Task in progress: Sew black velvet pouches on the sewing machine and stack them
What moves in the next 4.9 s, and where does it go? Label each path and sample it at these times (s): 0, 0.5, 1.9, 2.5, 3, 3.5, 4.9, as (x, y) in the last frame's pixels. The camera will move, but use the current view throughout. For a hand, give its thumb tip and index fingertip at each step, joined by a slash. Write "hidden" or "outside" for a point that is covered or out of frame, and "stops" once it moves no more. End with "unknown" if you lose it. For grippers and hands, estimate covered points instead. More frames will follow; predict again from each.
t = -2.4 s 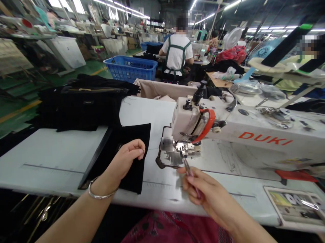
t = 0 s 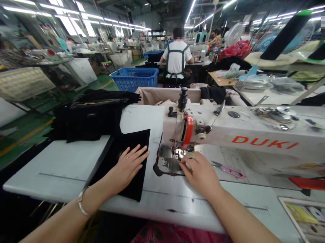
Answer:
black velvet zipper pouch: (122, 162) (151, 154) (155, 153) (153, 148) (154, 136) (153, 129) (140, 174)
left hand: (141, 165)/(151, 154) (169, 154)/(177, 148) (167, 181)/(173, 182) (169, 174)/(174, 176) (170, 158)/(174, 159) (170, 149)/(172, 150) (161, 163)/(172, 157)
right hand: (183, 164)/(182, 164) (180, 173)/(171, 166) (184, 195)/(176, 193) (182, 185)/(173, 180) (182, 172)/(174, 163) (182, 171)/(173, 162) (182, 171)/(174, 166)

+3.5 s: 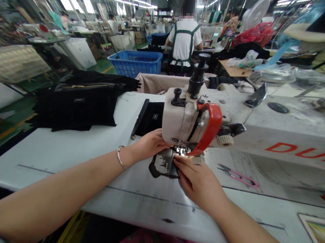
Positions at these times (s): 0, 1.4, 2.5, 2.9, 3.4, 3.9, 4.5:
black velvet zipper pouch: (151, 122) (132, 175) (136, 183) (136, 182) (138, 169) (143, 145) (149, 127)
left hand: (170, 145)/(172, 147) (158, 161)/(172, 156) (160, 230)/(174, 202) (164, 224)/(176, 203) (169, 207)/(176, 190) (169, 176)/(176, 167) (164, 159)/(170, 155)
right hand: (183, 173)/(173, 162) (183, 173)/(174, 166) (192, 226)/(183, 228) (187, 217)/(184, 219) (185, 194)/(172, 185) (187, 175)/(173, 163) (192, 163)/(191, 164)

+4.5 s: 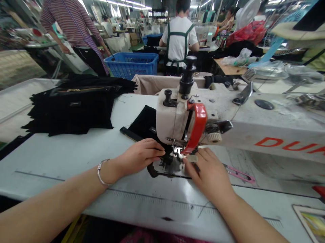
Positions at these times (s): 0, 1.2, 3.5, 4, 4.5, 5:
black velvet zipper pouch: (75, 109) (75, 109) (75, 109) (75, 109) (73, 111) (48, 102)
left hand: (161, 159)/(167, 155) (171, 153)/(172, 155) unknown
right hand: (189, 161)/(188, 163) (182, 159)/(177, 158) unknown

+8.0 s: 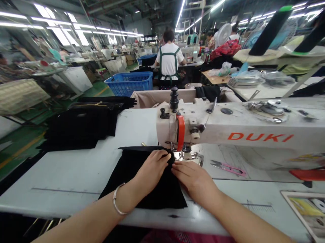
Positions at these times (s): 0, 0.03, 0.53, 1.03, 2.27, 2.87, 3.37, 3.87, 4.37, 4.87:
black velvet zipper pouch: (142, 177) (143, 177) (143, 172) (142, 172) (142, 170) (143, 170) stops
left hand: (168, 162)/(174, 157) (168, 163)/(174, 158) (167, 162)/(173, 156) (166, 163)/(174, 158) (103, 177)/(119, 162) (161, 195)/(171, 188) (154, 184)/(162, 181) (161, 198)/(174, 188) (167, 208)/(178, 202) (169, 211)/(179, 207)
right hand: (180, 177)/(171, 172) (180, 177)/(171, 172) (178, 174)/(169, 171) (179, 175)/(169, 171) (170, 208)/(166, 191) (181, 162)/(183, 162) (180, 208)/(175, 203) (180, 209)/(175, 209) (184, 218)/(178, 217) (188, 218)/(182, 219)

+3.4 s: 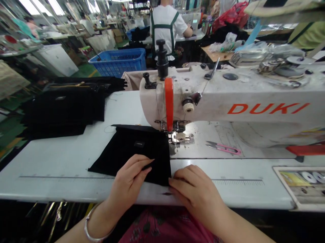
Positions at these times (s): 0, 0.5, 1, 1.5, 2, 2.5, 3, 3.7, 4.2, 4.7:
left hand: (147, 167)/(155, 164) (154, 179)/(167, 169) (161, 187)/(171, 181) (163, 189)/(173, 186) (165, 164)/(171, 153) (166, 162)/(171, 155) (160, 173)/(168, 171) (159, 178)/(167, 174) unknown
right hand: (173, 187)/(168, 183) (173, 188)/(169, 188) (176, 195)/(170, 195) (180, 195)/(174, 196) (178, 194)/(167, 190) (177, 188)/(167, 185) (175, 184)/(171, 183) (171, 184)/(170, 184) unknown

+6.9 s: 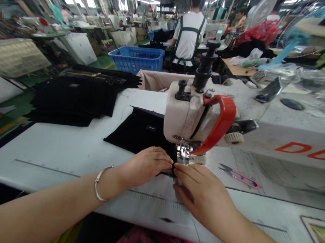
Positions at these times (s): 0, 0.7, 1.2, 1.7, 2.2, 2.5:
black velvet zipper pouch: (144, 135) (146, 121) (143, 117) (138, 148) (130, 195) (131, 192)
left hand: (169, 168)/(174, 169) (172, 146)/(174, 148) (166, 141)/(174, 140) unknown
right hand: (179, 183)/(173, 173) (179, 168)/(177, 154) (180, 166)/(176, 154) (184, 171)/(177, 165) (180, 176)/(171, 167) (175, 182)/(168, 164)

